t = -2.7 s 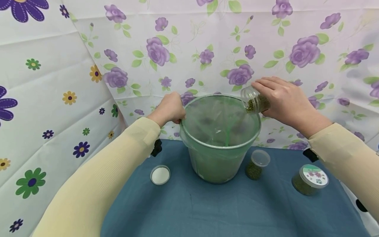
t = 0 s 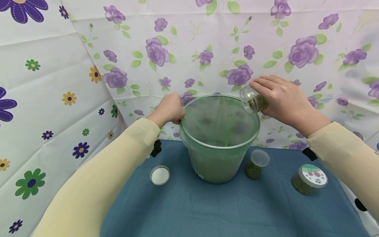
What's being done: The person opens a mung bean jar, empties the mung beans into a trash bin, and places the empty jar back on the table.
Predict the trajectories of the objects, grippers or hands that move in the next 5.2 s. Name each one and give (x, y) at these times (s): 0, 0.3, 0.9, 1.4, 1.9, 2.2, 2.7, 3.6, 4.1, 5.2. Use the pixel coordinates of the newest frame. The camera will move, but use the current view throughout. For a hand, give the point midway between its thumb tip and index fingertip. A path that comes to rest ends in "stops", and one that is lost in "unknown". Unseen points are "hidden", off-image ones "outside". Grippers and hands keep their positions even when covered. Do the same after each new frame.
right hand: (253, 99) (253, 99) (252, 99) (251, 98) (250, 97) (250, 97) (250, 96) (249, 96) (248, 97) (244, 94)

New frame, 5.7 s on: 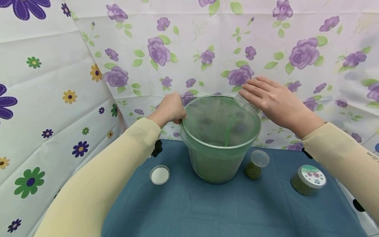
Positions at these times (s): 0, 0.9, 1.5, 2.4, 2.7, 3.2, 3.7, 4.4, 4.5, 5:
clear open plastic jar: (249, 102) (248, 102) (249, 102) (255, 101) (261, 100) (275, 103) (283, 124) (271, 151) (269, 154) (257, 168)
right hand: (245, 96) (244, 98) (246, 97) (251, 102) (258, 102) (268, 104) (274, 124) (265, 151) (263, 153) (252, 167)

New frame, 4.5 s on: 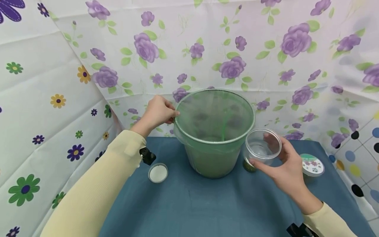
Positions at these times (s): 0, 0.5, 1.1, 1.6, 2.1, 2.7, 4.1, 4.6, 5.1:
clear open plastic jar: (262, 148) (251, 163) (244, 176) (223, 188) (192, 185) (181, 179) stops
left hand: (177, 115) (177, 109) (167, 125) (167, 134) (172, 113) (176, 112) (154, 155) (156, 172) (158, 173)
right hand: (257, 147) (246, 162) (239, 173) (218, 184) (188, 183) (179, 177) (216, 180) (253, 157) (273, 153)

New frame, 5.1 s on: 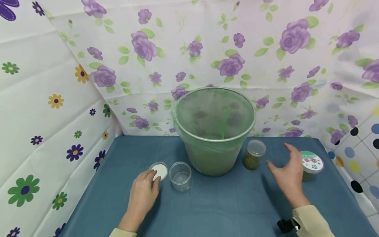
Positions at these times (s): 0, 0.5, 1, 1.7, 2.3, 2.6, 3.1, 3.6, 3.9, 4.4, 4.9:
mung bean jar with floral-label lid: (307, 165) (306, 165) (302, 161) (231, 182) (218, 198) (220, 193) (224, 194) (223, 197) (222, 198) (222, 195) (221, 194)
left hand: (157, 172) (158, 172) (161, 171) (201, 173) (221, 190) (219, 181) (222, 194) (223, 192) (222, 195) (222, 189) (223, 191)
right hand: (272, 151) (304, 157) (297, 156) (224, 178) (209, 194) (210, 190) (217, 190) stops

